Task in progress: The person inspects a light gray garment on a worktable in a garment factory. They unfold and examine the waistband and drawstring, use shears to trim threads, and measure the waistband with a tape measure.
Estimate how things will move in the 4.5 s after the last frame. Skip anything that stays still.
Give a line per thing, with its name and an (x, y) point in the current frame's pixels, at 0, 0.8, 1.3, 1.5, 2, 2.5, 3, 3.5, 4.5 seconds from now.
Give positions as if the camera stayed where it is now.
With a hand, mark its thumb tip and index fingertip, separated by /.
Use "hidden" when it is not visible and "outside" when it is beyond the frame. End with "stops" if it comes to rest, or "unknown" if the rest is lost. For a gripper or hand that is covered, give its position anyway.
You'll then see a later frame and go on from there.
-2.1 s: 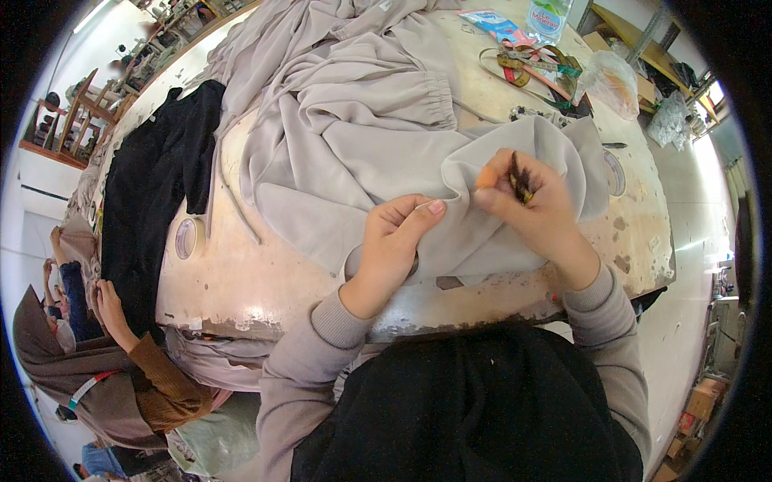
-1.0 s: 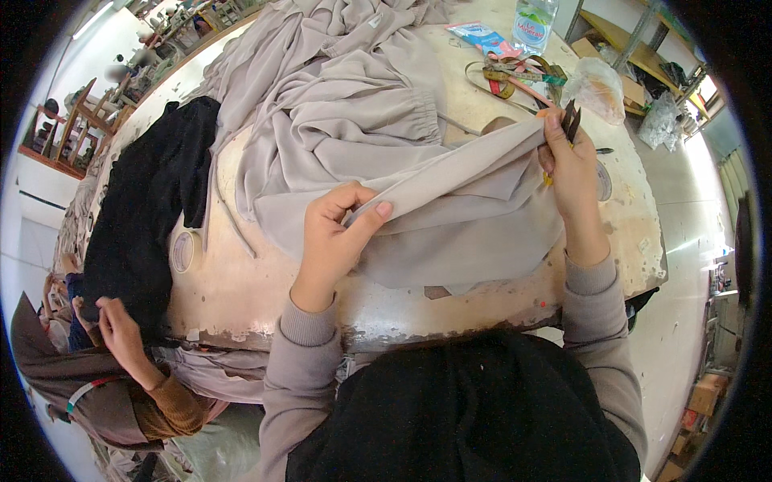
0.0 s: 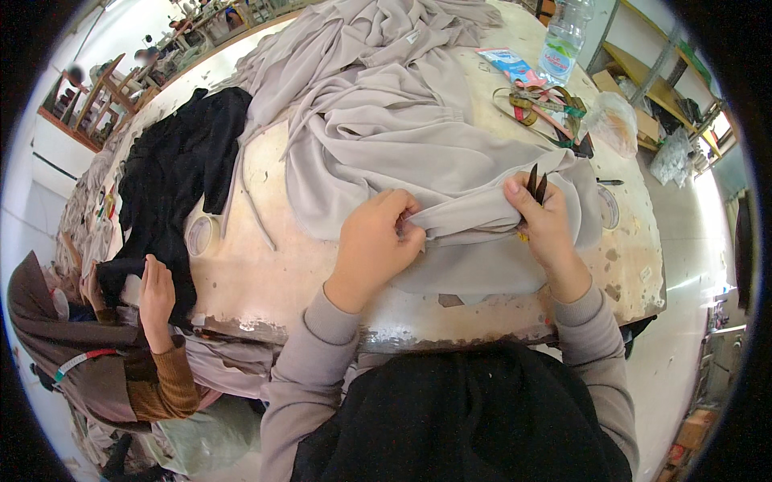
light gray garment with elastic waistband: (434, 181) (431, 190) (441, 184) (454, 189) (463, 187) (459, 182) (456, 179) (470, 195) (463, 206)
yellow-handled thread snips: (534, 193) (578, 165) (542, 191) (588, 164) (596, 161) (497, 220) (504, 214) hidden hidden
left hand: (405, 225)/(408, 213) (407, 209)/(409, 212) (455, 237)/(449, 222) (402, 204)/(405, 222) (388, 191)/(388, 204) (450, 233)/(448, 235) (431, 253)/(443, 241) (411, 222)/(413, 207) (338, 177)/(325, 165)
right hand: (503, 185)/(500, 202) (549, 155)/(543, 158) (500, 194)/(500, 191) (561, 151)/(556, 161) (578, 145)/(570, 163) (469, 222)/(470, 240) (477, 218)/(474, 227) (619, 143)/(633, 136) (608, 148)/(612, 144)

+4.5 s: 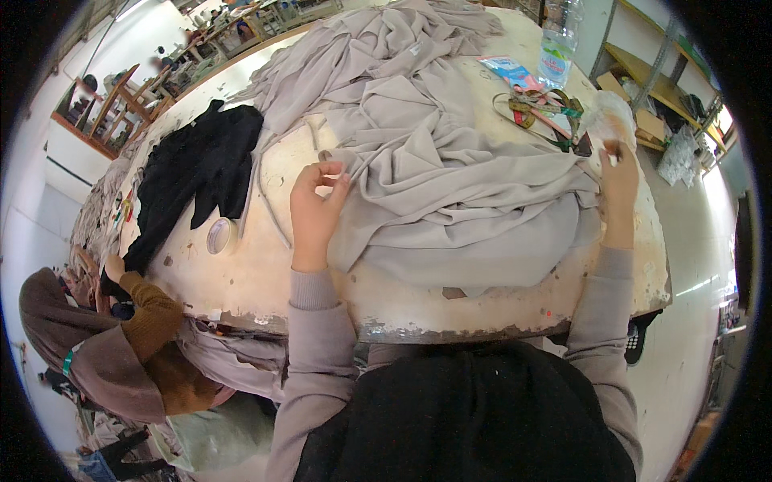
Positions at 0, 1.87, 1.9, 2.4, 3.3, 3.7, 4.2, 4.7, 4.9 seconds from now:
light gray garment with elastic waistband: (464, 205) (485, 189) (486, 190) (484, 182) stops
yellow-handled thread snips: hidden (479, 241) (481, 241) (486, 227) (464, 232) (454, 236) stops
left hand: (349, 179)/(336, 168) (451, 241)/(443, 250) (453, 243)/(446, 252) (445, 226)/(448, 227) (448, 239)/(445, 245) (450, 243)/(443, 245) (449, 243)/(441, 244) stops
right hand: (603, 144)/(608, 140) (453, 251)/(450, 232) (450, 255)/(447, 237) (452, 239)/(459, 243) (468, 233)/(479, 241) (459, 237)/(474, 251) (460, 230)/(467, 253) stops

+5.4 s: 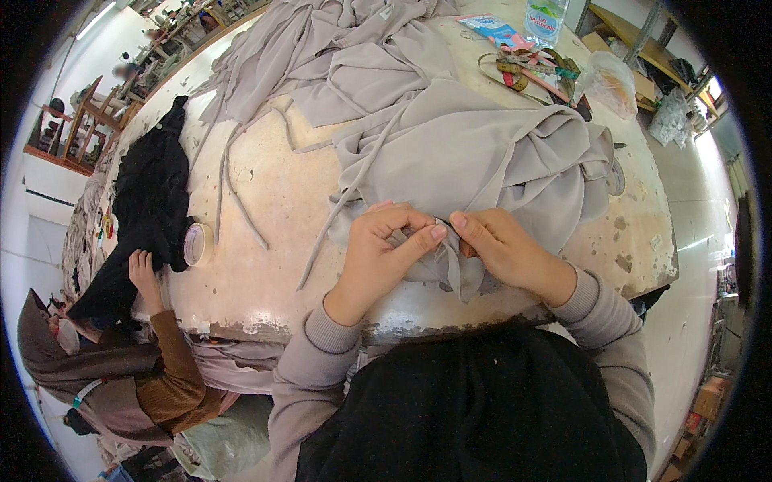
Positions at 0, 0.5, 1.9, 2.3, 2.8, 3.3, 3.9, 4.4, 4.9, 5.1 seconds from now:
light gray garment with elastic waistband: (473, 161) (474, 163) (443, 185) (425, 207) (444, 221) (437, 211) (333, 160) (438, 208) (433, 206) (433, 211)
yellow-handled thread snips: (445, 222) (443, 218) (575, 88) stops
left hand: (438, 232)/(431, 240) (433, 229)/(428, 238) (346, 180)/(334, 166) (274, 195)/(271, 187) (345, 168)/(357, 146) (333, 286)/(322, 258) (62, 97)/(65, 94) (298, 144)/(299, 148) (266, 179)/(261, 190) (265, 179)/(261, 190)
right hand: (452, 216)/(466, 252) (452, 216)/(464, 235) (467, 75)/(457, 47) (538, 281)/(536, 241) (506, 100)/(484, 84) (556, 168)/(554, 155) (440, 43)/(420, 31) (563, 147)/(564, 145) (622, 133)/(618, 139) (628, 129)/(624, 137)

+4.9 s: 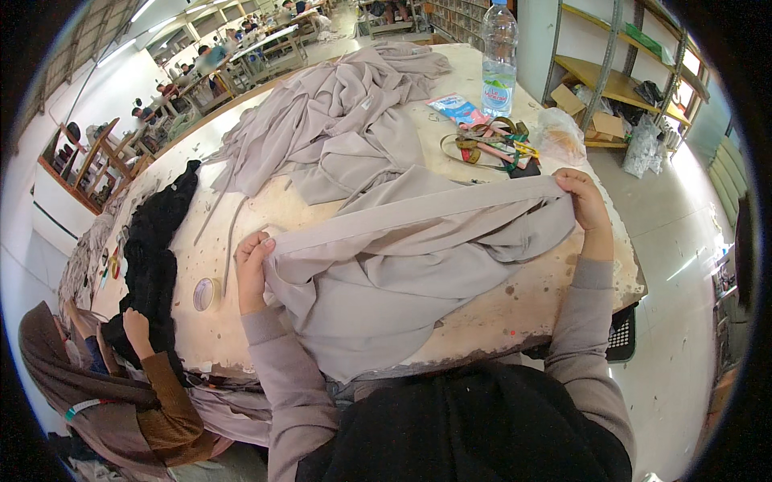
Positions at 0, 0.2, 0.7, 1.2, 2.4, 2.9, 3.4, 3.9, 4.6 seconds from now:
light gray garment with elastic waistband: (398, 265) (398, 268) (400, 267) (380, 272) (379, 261) (385, 265) (398, 263) (391, 276) (390, 277)
roll of masking tape: (550, 221) (550, 221) (550, 221) (550, 221) (550, 221) (550, 221) (550, 221) (550, 221) (527, 195)
left hand: (270, 244)/(266, 253) (270, 244)/(266, 253) (275, 245)/(272, 249) (246, 256)/(245, 260) (237, 260)/(238, 262) (272, 256)/(256, 244) (267, 264)/(263, 255) (256, 260)/(254, 252) (290, 332)/(279, 320)
right hand: (559, 179)/(556, 186) (563, 174)/(561, 182) (546, 189)/(554, 188) (571, 181)/(576, 187) (558, 189)/(564, 199) (511, 200)/(519, 184) (537, 158)/(529, 153) (481, 319)/(478, 291) (538, 207)/(543, 193)

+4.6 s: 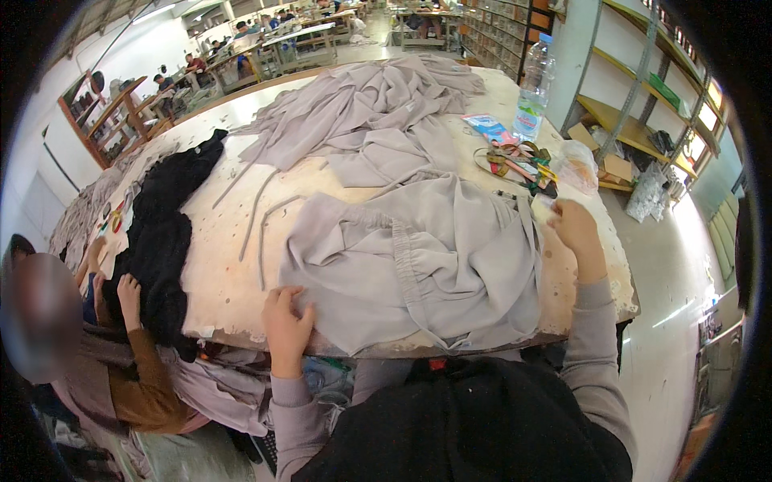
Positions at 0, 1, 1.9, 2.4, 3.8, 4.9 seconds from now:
light gray garment with elastic waistband: (416, 265) (415, 259) (401, 204) (396, 224) (393, 233) (406, 235)
multicolored tape measure: (515, 164) (515, 164) (515, 164) (513, 166) (519, 140) (456, 281)
roll of masking tape: (545, 211) (590, 214) stops
left hand: (309, 305)/(299, 291) (431, 297)/(426, 278) (269, 244)/(286, 240) (272, 266)/(268, 270) (279, 266)/(270, 258) (292, 283)/(299, 276)
right hand: (553, 224)/(558, 212) (447, 185)/(442, 177) (506, 127)/(511, 117) (540, 181)/(538, 169) (528, 125)/(521, 108) (578, 250)/(580, 253)

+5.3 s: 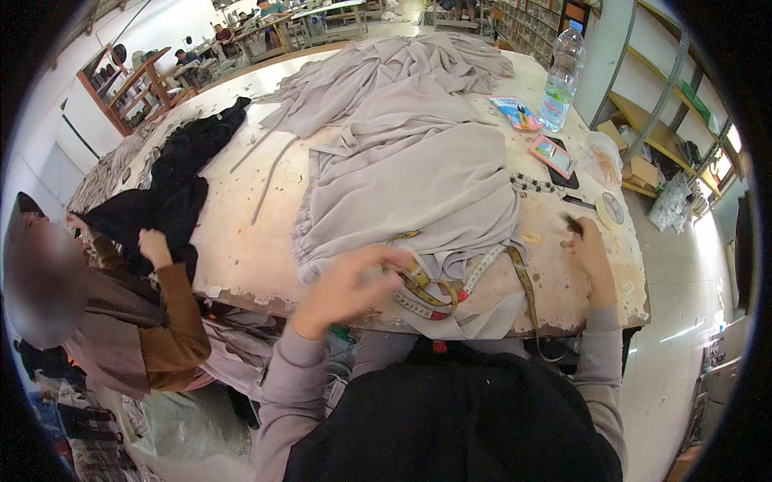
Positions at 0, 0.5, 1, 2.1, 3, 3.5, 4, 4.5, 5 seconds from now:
light gray garment with elastic waistband: (410, 205) (409, 209) (383, 255) (397, 223) (423, 258) (415, 255) (418, 223) (436, 245) (437, 249)
multicolored tape measure: (464, 283) (458, 284) (558, 282) (526, 270) (573, 311) (575, 321) (503, 252) (549, 293) (562, 303)
left hand: (395, 280)/(402, 256) (280, 229)/(279, 226) (246, 247)/(239, 240) (257, 250)/(245, 241) (262, 257)/(251, 242) (265, 260)/(255, 242) (315, 245)/(285, 220) (283, 231)/(259, 209) (272, 234)/(251, 212)
right hand: (567, 236)/(571, 227) (498, 214)/(506, 201) (596, 209)/(586, 213) (590, 165)/(593, 159) (572, 242)/(566, 228) (578, 228)/(584, 232) (514, 124)/(521, 103) (574, 240)/(571, 232) (609, 215)/(612, 218)

